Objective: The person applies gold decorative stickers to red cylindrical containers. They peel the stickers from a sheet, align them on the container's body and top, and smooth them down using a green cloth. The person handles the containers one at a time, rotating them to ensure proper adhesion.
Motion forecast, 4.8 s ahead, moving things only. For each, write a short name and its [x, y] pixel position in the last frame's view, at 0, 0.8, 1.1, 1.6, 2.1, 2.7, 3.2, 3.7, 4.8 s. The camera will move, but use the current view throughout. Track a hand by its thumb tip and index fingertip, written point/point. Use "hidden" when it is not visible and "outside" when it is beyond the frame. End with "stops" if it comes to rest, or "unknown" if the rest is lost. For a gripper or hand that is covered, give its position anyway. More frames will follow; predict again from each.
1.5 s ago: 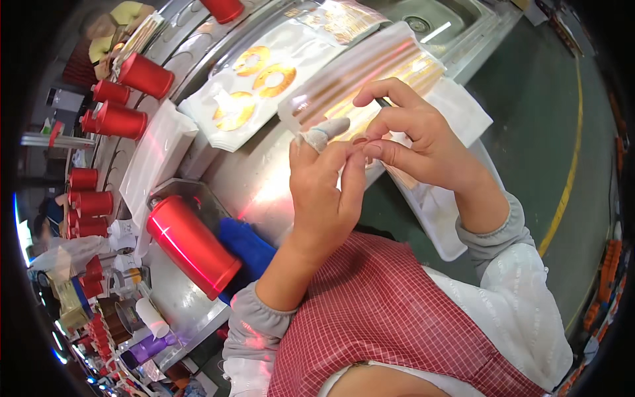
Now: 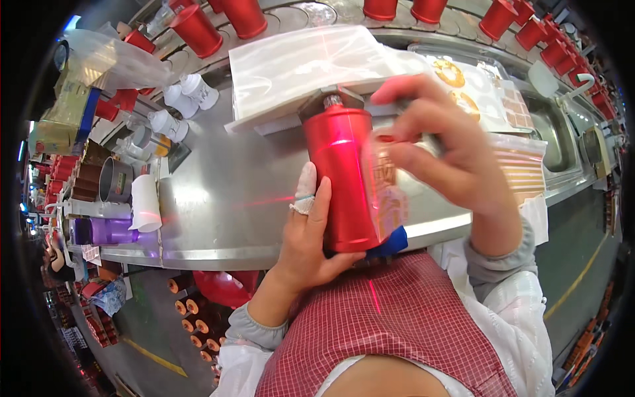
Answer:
red cylindrical bottle: [345, 179] [340, 176] [341, 174] [341, 174] [342, 173] [341, 175] [342, 179] [342, 191] [343, 182]
gold lettering sticker: [387, 184] [346, 176] [347, 175] [347, 171] [347, 168] [346, 167] [346, 167] [354, 201] [342, 167]
dark green cloth: hidden hidden [382, 133] [404, 116] [387, 137] [384, 148] [382, 151] [393, 185] hidden
left hand: [361, 245]/[319, 175] [344, 161]/[305, 123] [347, 159]/[306, 122] [343, 156]/[308, 122] [346, 155]/[310, 122] [341, 167]/[301, 122] [315, 149]/[309, 129] [353, 207]/[294, 138] [300, 143]/[310, 125]
right hand: [394, 157]/[403, 148] [351, 147]/[360, 126] [352, 154]/[361, 112] [394, 126]/[388, 90] [373, 148]/[371, 107] [359, 171]/[369, 111] [363, 165]/[372, 111] [368, 221]/[376, 130] [356, 168]/[368, 114]

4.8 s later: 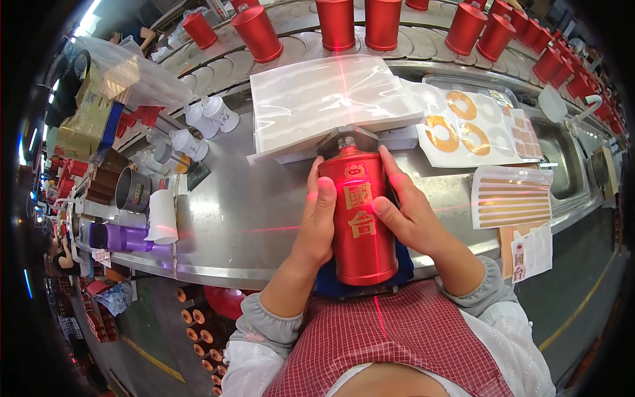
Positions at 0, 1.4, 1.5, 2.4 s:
left hand: [321, 178]/[330, 158] [347, 209]/[320, 162] [355, 214]/[322, 165] [345, 185]/[337, 158]
right hand: [371, 204]/[385, 151] [372, 212]/[388, 151] [373, 214]/[386, 151] [371, 222]/[386, 153]

